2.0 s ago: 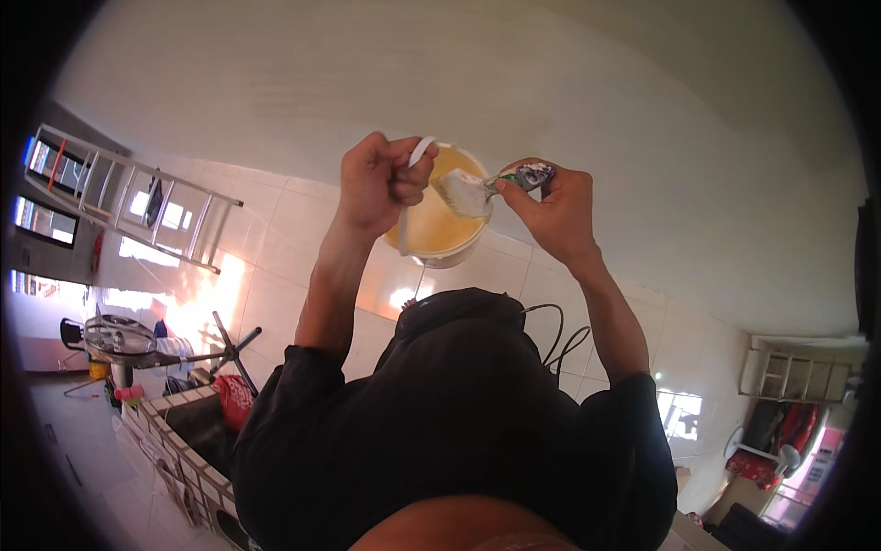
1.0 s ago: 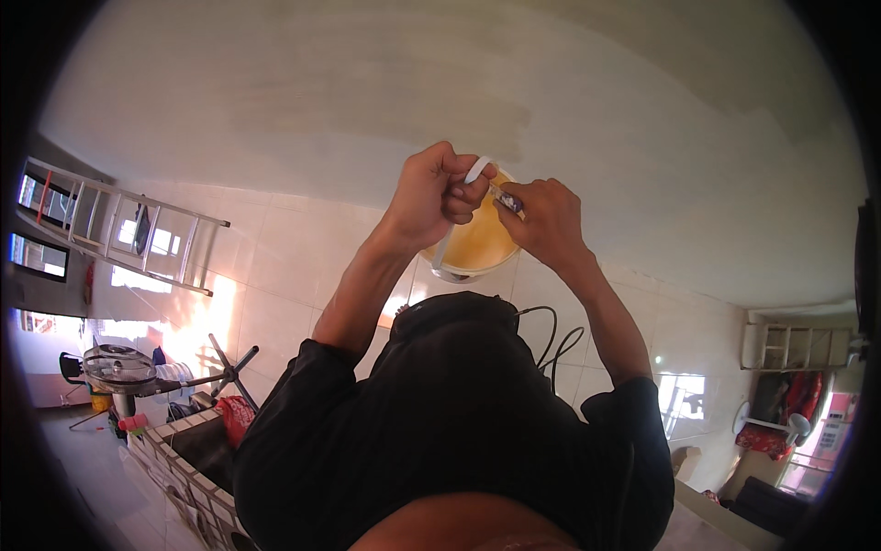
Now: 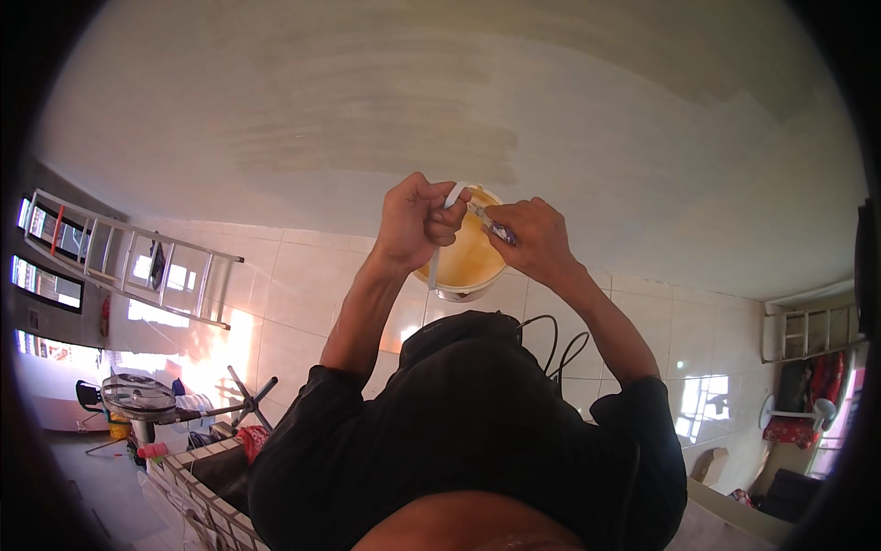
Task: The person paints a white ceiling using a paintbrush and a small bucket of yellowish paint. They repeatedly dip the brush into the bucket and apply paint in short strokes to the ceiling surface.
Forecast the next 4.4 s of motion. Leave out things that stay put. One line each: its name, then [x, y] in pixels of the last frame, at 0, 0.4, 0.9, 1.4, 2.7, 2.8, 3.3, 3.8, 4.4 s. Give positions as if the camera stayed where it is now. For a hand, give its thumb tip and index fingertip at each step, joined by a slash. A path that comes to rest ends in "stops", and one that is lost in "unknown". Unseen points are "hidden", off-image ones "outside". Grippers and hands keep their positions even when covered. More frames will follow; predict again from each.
small white paint bucket: [461, 248] [459, 245] [463, 246] [478, 239] [446, 249] [448, 249] [448, 254] [448, 246] [428, 257]
paintbrush: [485, 218] [492, 233] [489, 217] [622, 160] [672, 121] [714, 151] [534, 83] [726, 162] [541, 216]
left hand: [430, 188]/[462, 200] [430, 184]/[468, 195] [426, 184]/[460, 199] [413, 186]/[447, 196] [378, 203]/[409, 205] [376, 205]/[407, 207] [372, 200]/[404, 204] [372, 198]/[405, 201] [385, 207]/[417, 214]
right hand: [490, 234]/[494, 218] [499, 241]/[504, 225] [496, 230]/[500, 215] [638, 182]/[641, 170] [677, 136]/[682, 134] [715, 162]/[719, 163] [536, 103]/[546, 92] [728, 175]/[731, 174] [565, 215]/[564, 205]

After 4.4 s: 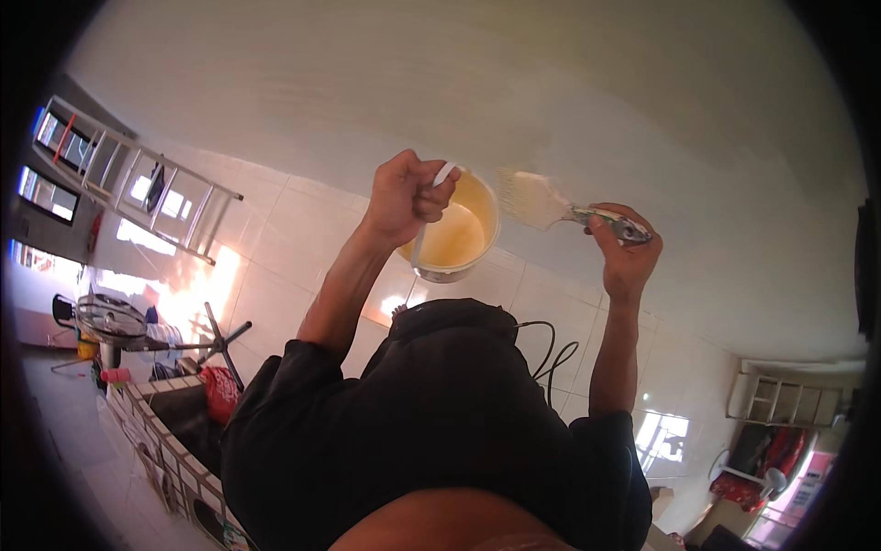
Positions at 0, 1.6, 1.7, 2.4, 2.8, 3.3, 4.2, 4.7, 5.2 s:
small white paint bucket: [450, 226] [442, 231] [440, 230] [429, 235] [444, 237] [463, 225] [468, 223] [463, 223] [425, 214]
paintbrush: [571, 214] [480, 225] [478, 225] [485, 218] [486, 212] [501, 222] [481, 233] [537, 225] [632, 144]
left hand: [419, 165]/[449, 180] [442, 161]/[429, 183] [441, 161]/[427, 184] [438, 166]/[473, 184] [435, 161]/[474, 183] [444, 154]/[484, 173] [451, 155]/[487, 176] [426, 149]/[461, 168] [369, 155]/[402, 167]
right hand: [595, 218]/[595, 208] [486, 223]/[490, 212] [483, 224]/[487, 215] [484, 220]/[489, 207] [488, 218]/[492, 204] [506, 231]/[515, 217] [495, 233]/[497, 222] [558, 239]/[565, 225] [640, 164]/[645, 159]

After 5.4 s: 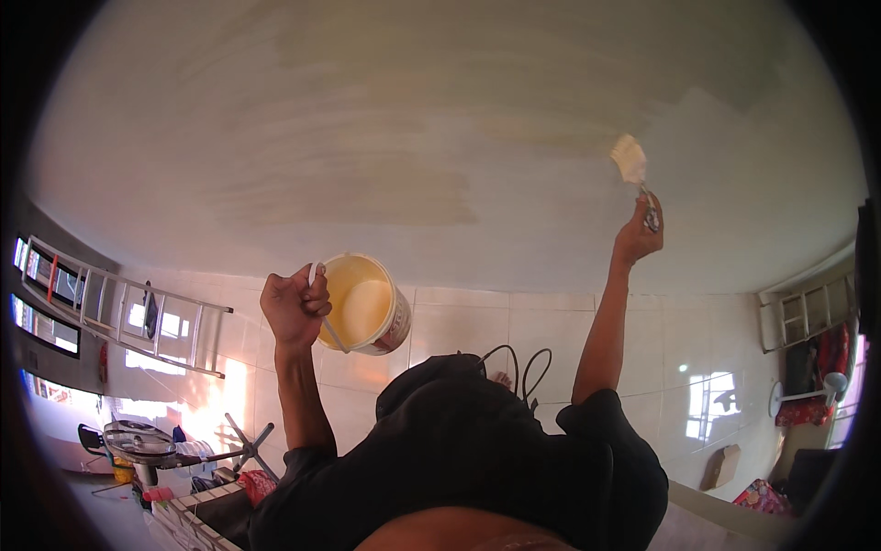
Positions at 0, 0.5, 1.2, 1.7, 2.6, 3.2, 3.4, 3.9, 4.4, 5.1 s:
small white paint bucket: [363, 304] [344, 309] [337, 318] [366, 309] [412, 311] [403, 301] [393, 296] [392, 284] [388, 285] [407, 290]
paintbrush: [640, 183] [437, 155] [552, 156] [558, 154] [452, 275] [435, 276] [433, 276] [432, 272] [417, 285] [430, 288]
left hand: [288, 275]/[320, 271] [276, 283]/[304, 280] [268, 291]/[294, 287] [293, 280]/[320, 276] [359, 274]/[388, 277] [373, 258]/[420, 251] [368, 253]/[415, 251] [365, 242]/[408, 246] [361, 234]/[398, 245] [380, 236]/[412, 247]
right hand: [642, 196]/[646, 191] [434, 175]/[445, 163] [540, 172]/[556, 166] [567, 171]/[574, 162] [463, 271]/[466, 262] [435, 284]/[440, 281] [431, 282]/[436, 280] [435, 278]/[438, 268] [419, 286]/[424, 278] [436, 287]/[439, 278]

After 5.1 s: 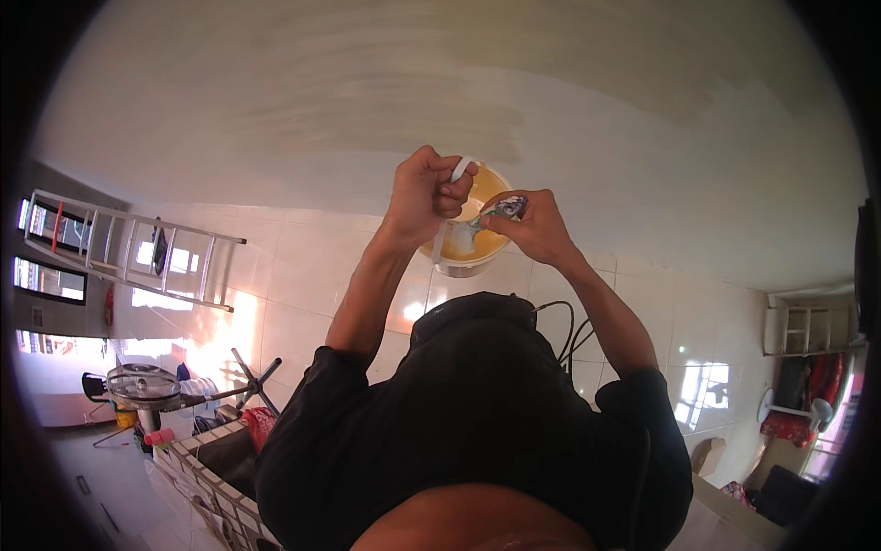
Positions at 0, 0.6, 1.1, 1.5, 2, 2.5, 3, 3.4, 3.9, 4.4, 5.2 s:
small white paint bucket: [464, 220] [481, 229] [488, 228] [484, 222] [426, 229] [406, 236] [376, 238] [384, 238] [388, 245] [403, 237] [458, 242]
paintbrush: [482, 222] [511, 205] [511, 209] [565, 213] [614, 137] [601, 136] [554, 120] [574, 126] [583, 120] [697, 185] [503, 201]
left hand: [441, 159]/[473, 175] [458, 164]/[485, 182] [462, 164]/[494, 182] [432, 159]/[469, 173] [354, 182]/[391, 189] [325, 201]/[358, 204] [305, 200]/[337, 202] [303, 207]/[336, 207] [305, 196]/[338, 198] [348, 193]/[369, 204] [457, 158]/[478, 188]
right hand: [490, 221]/[491, 212] [514, 218]/[518, 204] [516, 216]/[519, 205] [588, 228]/[590, 212] [622, 156]/[626, 152] [590, 149]/[601, 146] [556, 143]/[565, 132] [558, 141]/[573, 135] [589, 141]/[596, 133] [701, 202]/[704, 196] [498, 211]/[508, 203]

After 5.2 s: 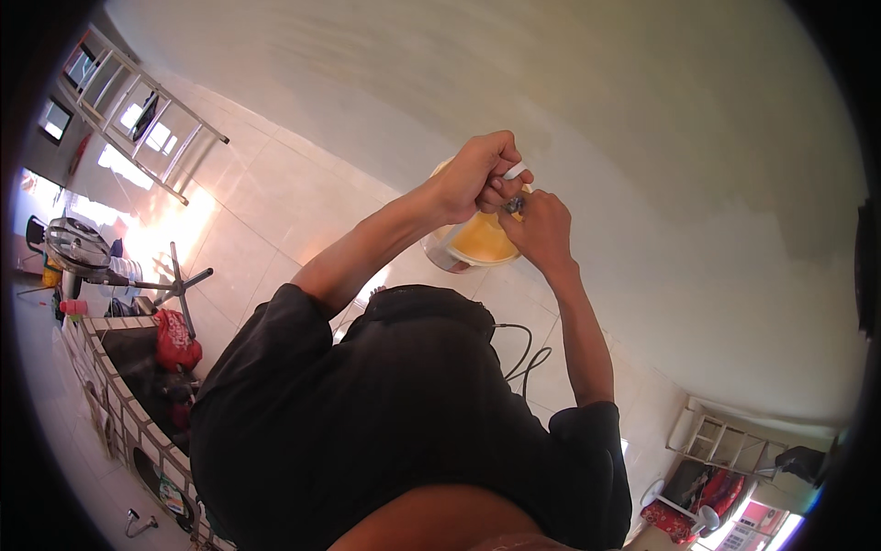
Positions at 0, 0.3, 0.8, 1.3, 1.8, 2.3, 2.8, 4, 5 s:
small white paint bucket: [474, 220] [475, 221] [477, 219] [481, 222] [488, 220] [499, 225] [503, 223] [486, 220] [488, 214]
paintbrush: [513, 205] [511, 215] [514, 217] [523, 209] [531, 212] [519, 210] [618, 253] [775, 282] [610, 208]
left hand: [509, 147]/[514, 181] [521, 156]/[511, 180] [523, 156]/[520, 184] [523, 156]/[523, 182] [513, 140]/[528, 176] [503, 145]/[525, 180] [467, 120]/[493, 157] [440, 122]/[468, 151] [454, 136]/[484, 168]
right hand: [506, 212]/[516, 208] [505, 218]/[518, 220] [506, 217]/[523, 221] [517, 215]/[526, 217] [532, 223]/[539, 215] [523, 228]/[527, 219] [627, 274]/[631, 264] [772, 293]/[774, 293] [620, 220]/[624, 212]

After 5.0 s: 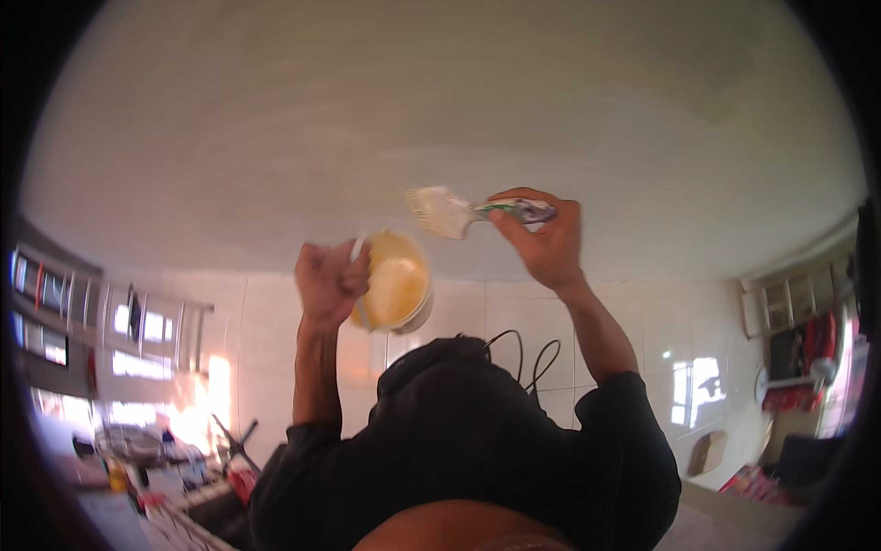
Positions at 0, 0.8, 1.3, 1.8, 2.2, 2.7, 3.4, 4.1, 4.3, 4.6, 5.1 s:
small white paint bucket: [391, 284] [382, 293] [391, 285] [406, 292] [410, 292] [409, 290] [419, 286] [409, 281] [413, 286] [416, 284] [409, 287]
paintbrush: [476, 212] [422, 271] [425, 270] [435, 265] [442, 273] [432, 261] [446, 257] [712, 169] [695, 145] [612, 120] [708, 145]
left hand: [323, 243]/[365, 248] [349, 231]/[398, 244] [359, 224]/[395, 243] [367, 229]/[411, 243] [368, 228]/[410, 242] [369, 228]/[407, 241] [373, 226]/[412, 243] [331, 229]/[373, 240] [332, 234]/[373, 243] [334, 236]/[374, 244] [334, 245]/[374, 252]
right hand: [492, 215]/[494, 205] [423, 278]/[430, 274] [427, 279]/[428, 268] [438, 273]/[435, 258] [449, 284]/[452, 268] [442, 272]/[440, 257] [454, 270]/[454, 256] [714, 177]/[716, 175] [691, 155]/[697, 152] [629, 143]/[635, 134] [707, 155]/[712, 155]

